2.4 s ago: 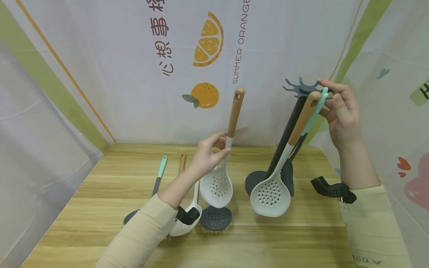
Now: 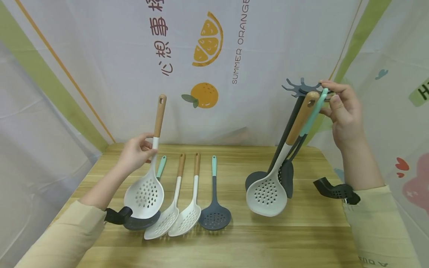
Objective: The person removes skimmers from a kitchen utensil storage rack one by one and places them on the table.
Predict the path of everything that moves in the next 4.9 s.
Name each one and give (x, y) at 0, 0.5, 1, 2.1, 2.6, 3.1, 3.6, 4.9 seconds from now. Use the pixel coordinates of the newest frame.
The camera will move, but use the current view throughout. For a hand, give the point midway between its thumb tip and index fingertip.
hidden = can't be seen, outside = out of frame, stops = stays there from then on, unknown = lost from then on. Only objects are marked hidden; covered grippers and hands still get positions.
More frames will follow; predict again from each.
white skimmer with wooden handle: (153, 167) (141, 170) (132, 173) (123, 180) (124, 184) (125, 190) (126, 195) (127, 201)
left hand: (152, 143) (140, 145) (132, 148) (123, 156) (126, 161) (127, 168) (126, 175) (128, 181)

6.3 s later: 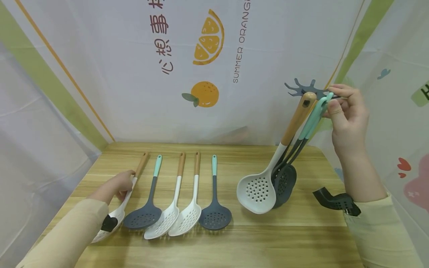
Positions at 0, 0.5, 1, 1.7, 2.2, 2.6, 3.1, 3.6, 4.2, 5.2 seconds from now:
left hand: (126, 182) (127, 181) (126, 180) (128, 180) (128, 179) (138, 175) (148, 181) (149, 185) (149, 185) (151, 176)

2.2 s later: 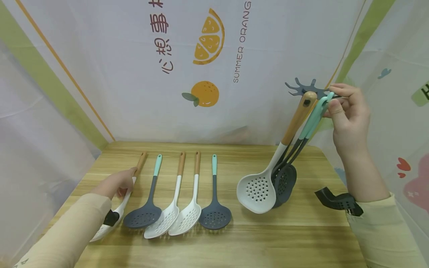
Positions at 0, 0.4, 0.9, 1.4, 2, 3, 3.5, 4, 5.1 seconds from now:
left hand: (128, 179) (138, 175) (148, 181) (149, 185) (149, 185) (151, 176) (168, 160) (190, 152) (248, 142)

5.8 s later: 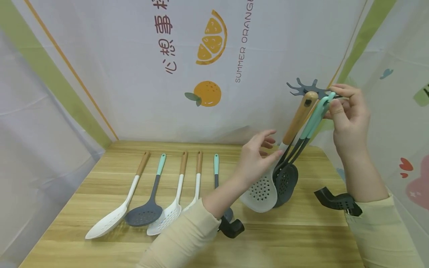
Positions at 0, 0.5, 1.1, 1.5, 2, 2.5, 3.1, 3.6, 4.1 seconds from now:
white skimmer with wooden handle: (275, 161) (275, 161) (275, 160) (274, 159) (269, 158) (257, 160) (231, 160) (205, 164) (172, 165)
left hand: (277, 142) (283, 144) (281, 147) (281, 147) (277, 147) (266, 147) (241, 142) (213, 143) (178, 142)

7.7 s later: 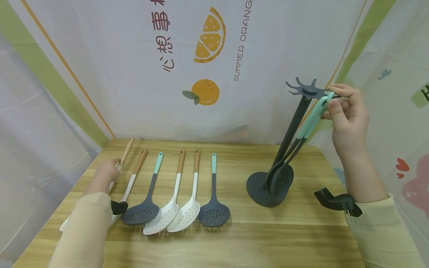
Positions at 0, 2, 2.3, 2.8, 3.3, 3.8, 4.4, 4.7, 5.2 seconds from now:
right hand: (328, 95) (327, 94) (327, 94) (326, 94) (326, 94) (326, 95) (334, 103) (331, 112) (320, 128)

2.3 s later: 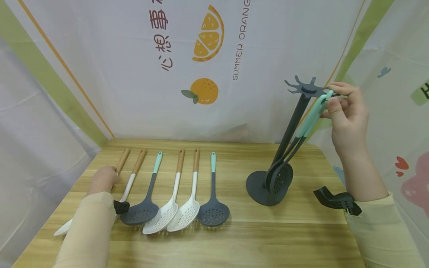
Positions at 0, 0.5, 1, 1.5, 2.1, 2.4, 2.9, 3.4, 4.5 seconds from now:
right hand: (326, 93) (325, 93) (325, 93) (325, 93) (333, 101) (331, 110) (319, 126) (307, 141) (290, 154)

